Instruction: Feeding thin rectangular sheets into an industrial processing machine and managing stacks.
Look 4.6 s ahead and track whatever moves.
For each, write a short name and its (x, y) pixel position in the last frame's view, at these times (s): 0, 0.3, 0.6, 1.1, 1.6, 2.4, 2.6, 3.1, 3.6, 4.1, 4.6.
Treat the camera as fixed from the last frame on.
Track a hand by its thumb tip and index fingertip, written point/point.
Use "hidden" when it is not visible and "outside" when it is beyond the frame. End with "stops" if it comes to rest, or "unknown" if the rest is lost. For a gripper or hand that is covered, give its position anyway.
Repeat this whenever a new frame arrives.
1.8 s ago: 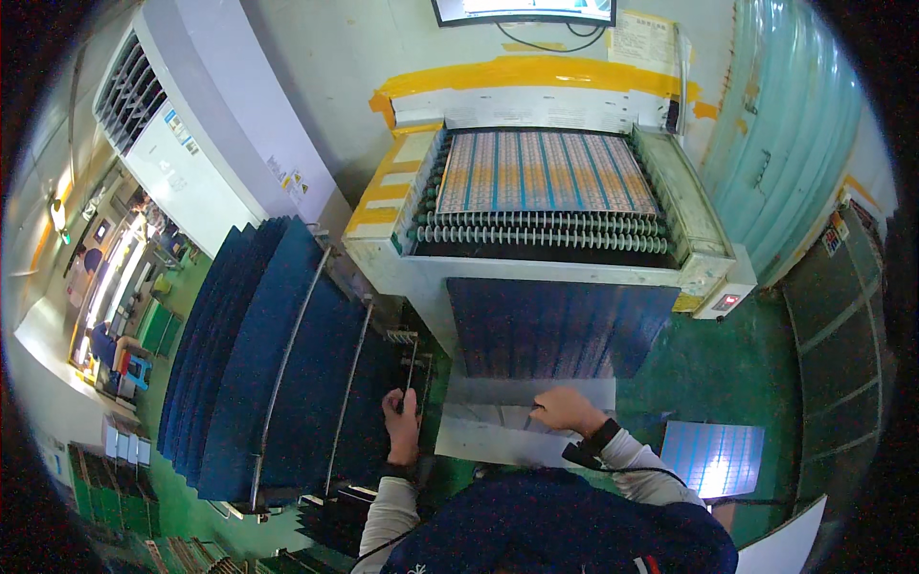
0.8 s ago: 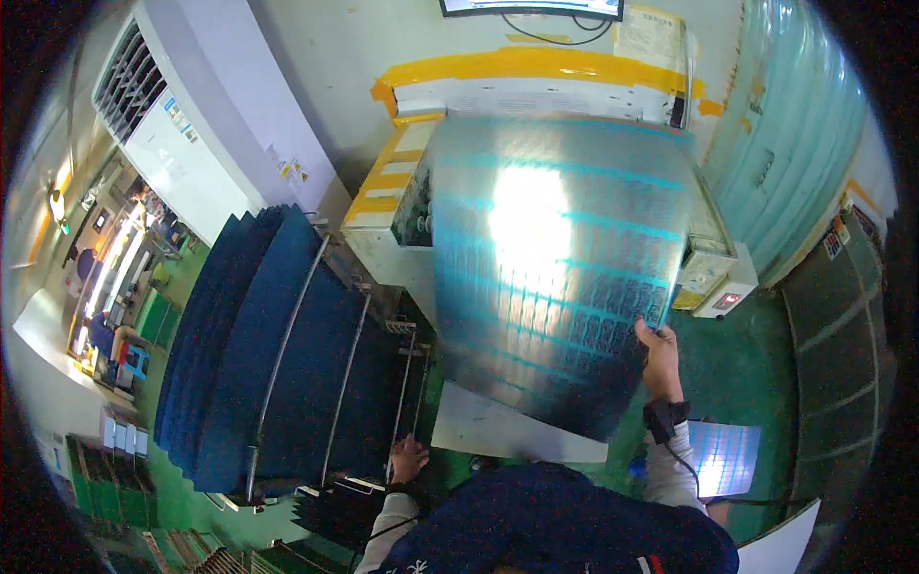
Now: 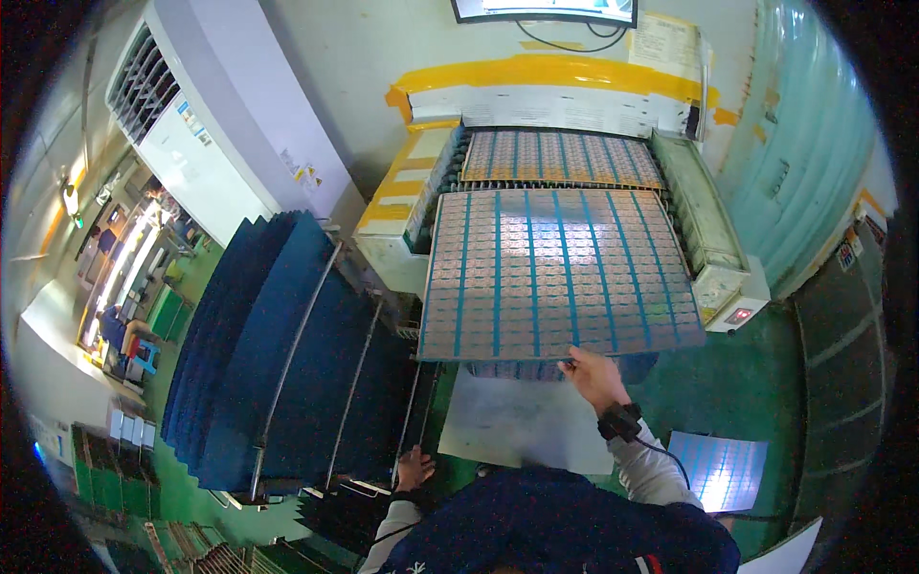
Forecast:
blue-striped circuit sheet: (553, 270) (556, 259) (556, 250) (555, 242) (556, 233) (564, 216) stops
stack of blue-striped circuit sheets: (531, 370) (531, 370) (531, 370) (531, 370) (531, 370) (568, 344) (566, 344) (577, 367) (543, 385) (518, 419) (507, 418)
left hand: (412, 448)/(420, 452) (414, 449)/(420, 453) (412, 452)/(418, 455) (412, 447)/(419, 451) (421, 444)/(422, 444) (435, 429)/(439, 437) (439, 426)/(443, 434) (464, 411)/(465, 418) (472, 392)/(462, 388) (441, 387)/(422, 380) (445, 403)/(422, 392)
right hand: (577, 349)/(576, 354) (572, 337)/(572, 340) (568, 322)/(566, 323) (564, 307)/(561, 311) (570, 304)/(562, 305) (680, 331)/(687, 322) (682, 335)/(688, 328) (696, 369)/(700, 363) (601, 387)/(604, 385) (584, 424)/(587, 420) (556, 419)/(574, 419)

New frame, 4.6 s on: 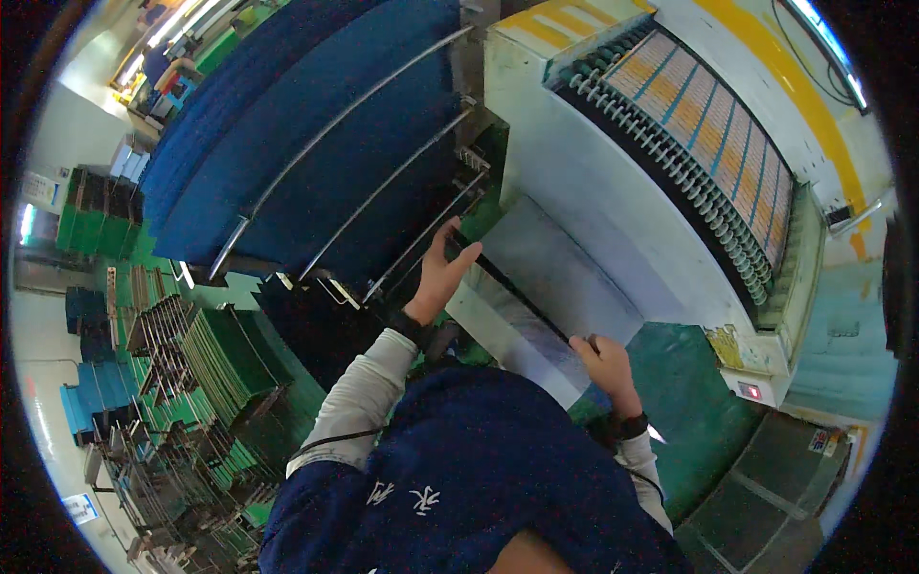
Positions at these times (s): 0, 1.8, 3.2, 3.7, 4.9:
stack of blue-striped circuit sheets: (523, 301) (536, 325) (533, 320) (538, 316) (522, 297)
blue-striped circuit sheet: hidden (710, 187) (686, 179) (690, 171) (690, 159)
right hand: (576, 343)/(588, 354) (726, 332)/(725, 320) (670, 250)/(663, 255) (677, 238)/(670, 238) (565, 323)/(565, 322)

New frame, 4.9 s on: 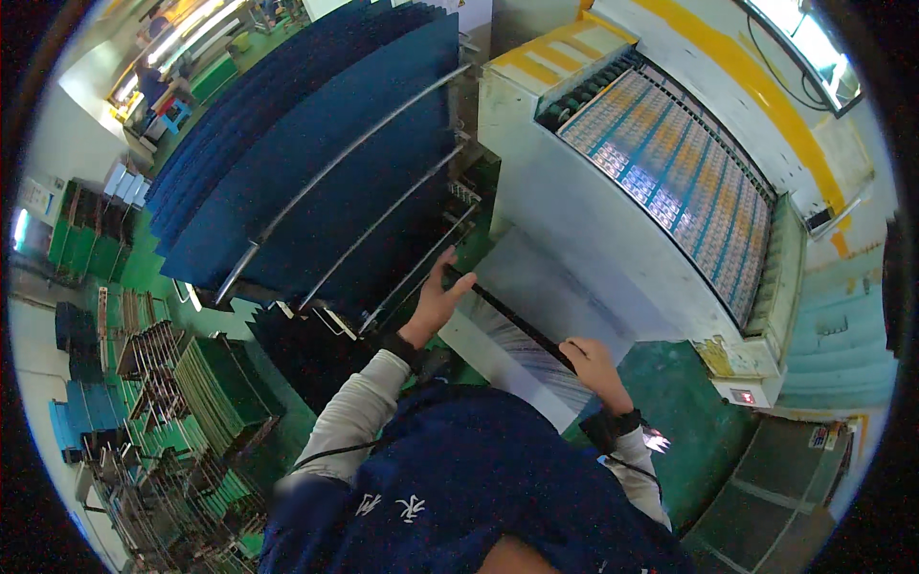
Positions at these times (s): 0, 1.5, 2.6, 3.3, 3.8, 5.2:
stack of blue-striped circuit sheets: (520, 327) (528, 328) (540, 377) (539, 378) (538, 377) (547, 371)
blue-striped circuit sheet: hidden hidden (701, 242) (690, 276) (698, 266) (711, 235)
left hand: (471, 278)/(450, 251) (468, 300)/(463, 273) (464, 306)/(462, 286) (463, 305)/(461, 285) (466, 304)/(461, 284) (470, 299)/(466, 279)
right hand: (564, 348)/(564, 347) (580, 346)/(592, 342) (687, 359)/(681, 355) (622, 348)/(617, 349) (627, 324)/(621, 326) (652, 292)/(646, 294)

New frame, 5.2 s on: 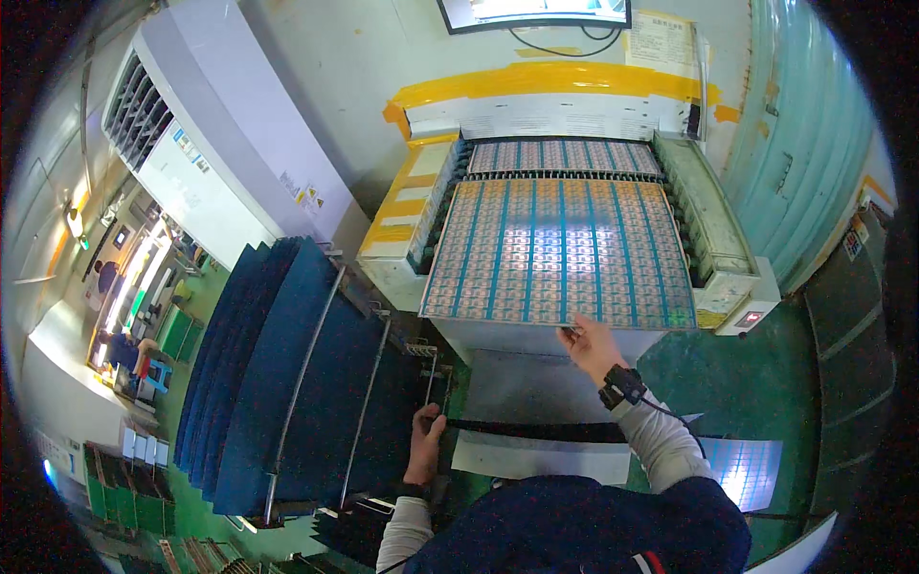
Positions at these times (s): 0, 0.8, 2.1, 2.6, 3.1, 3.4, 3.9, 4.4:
stack of blue-striped circuit sheets: (543, 432) (538, 431) (514, 438) (520, 440) (523, 448) (532, 462) stops
blue-striped circuit sheet: (560, 248) (539, 193) stops
blue-striped circuit sheet: hidden hidden hidden hidden (523, 432) (521, 380) (567, 248) (548, 297)
left hand: (444, 420)/(435, 408) (445, 418)/(433, 404) (443, 436)/(432, 421) stops
right hand: (580, 314)/(577, 319) (541, 423)/(549, 420) (553, 416)/(560, 410) (548, 423)/(558, 417) (548, 419)/(558, 414) (586, 373)/(594, 372) (632, 346)/(627, 342) (601, 372)/(596, 379)

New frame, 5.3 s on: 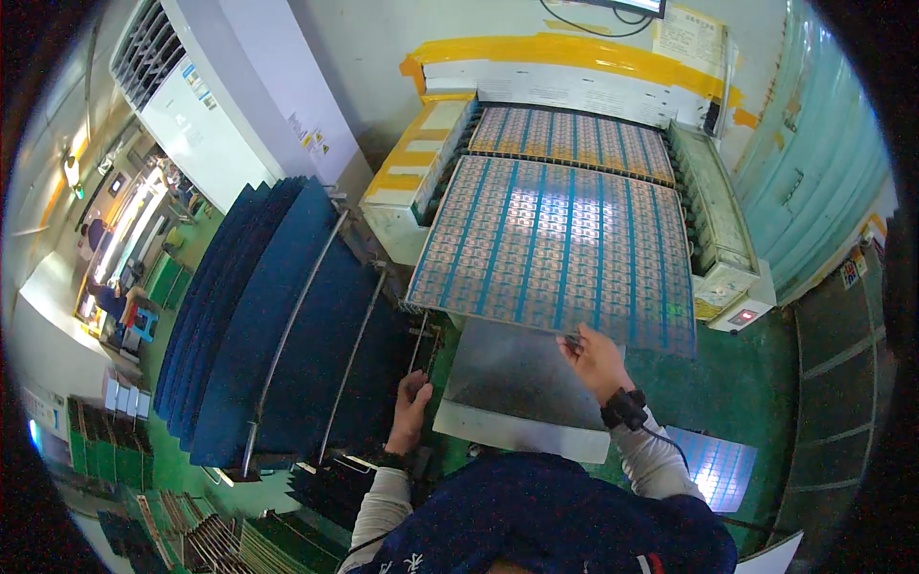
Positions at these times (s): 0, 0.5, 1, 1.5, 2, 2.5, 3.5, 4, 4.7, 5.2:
stack of blue-striped circuit sheets: (524, 418) (526, 418) (525, 418) (524, 418) (527, 417) (526, 404) (526, 404) (528, 402) (529, 396) (586, 255)
blue-striped circuit sheet: (560, 244) (563, 232) (561, 219) (561, 212) (580, 134) stops
left hand: (431, 389)/(420, 373) (430, 389)/(421, 374) (429, 389)/(420, 374) (429, 387)/(420, 373) (430, 382)/(422, 371) (432, 374)/(426, 368) (432, 374)/(426, 368) (434, 373)/(428, 366) (413, 380)/(413, 377) (420, 452)/(425, 450)
right hand: (585, 326)/(578, 331) (586, 309)/(579, 316) (588, 295)/(580, 301) (585, 287)/(574, 289) (541, 355)/(533, 361) (529, 410)/(541, 399) (530, 401)/(544, 398) (532, 398)/(545, 397) (545, 391)/(553, 389) (664, 319)/(659, 319)

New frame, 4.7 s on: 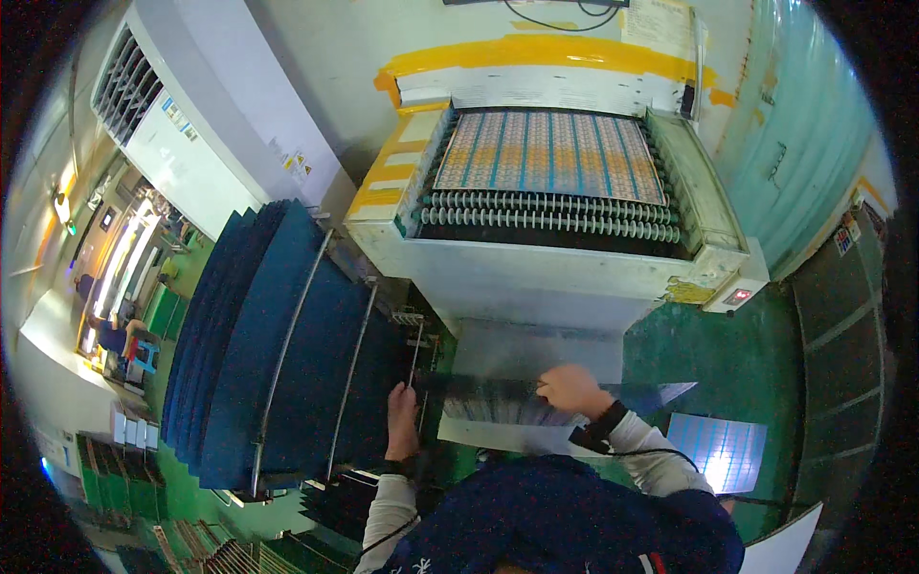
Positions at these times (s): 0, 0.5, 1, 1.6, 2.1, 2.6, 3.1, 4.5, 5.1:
stack of blue-striped circuit sheets: (528, 397) (573, 252) (542, 266) (544, 255) (544, 236) (548, 227) (562, 218) hidden hidden
narrow blue-striped circuit sheet: (717, 453) (717, 453) (717, 453) (717, 453) (717, 453) (717, 453) (717, 453) (741, 459) (761, 437)
left hand: (411, 391)/(411, 387) (427, 461)/(431, 459) (444, 449)/(448, 447) (440, 457)/(446, 457) (444, 460)/(449, 466) (448, 451)/(450, 452) (455, 424)/(453, 421) (638, 447)/(628, 454) (661, 455)/(654, 460)
right hand: (541, 391)/(550, 388) (653, 310)/(649, 310) (599, 355)/(597, 348) (588, 339)/(584, 344) (575, 312)/(565, 318) (575, 300)/(563, 304) (608, 416)/(601, 421) (718, 498)/(718, 500) (760, 474)/(755, 482)

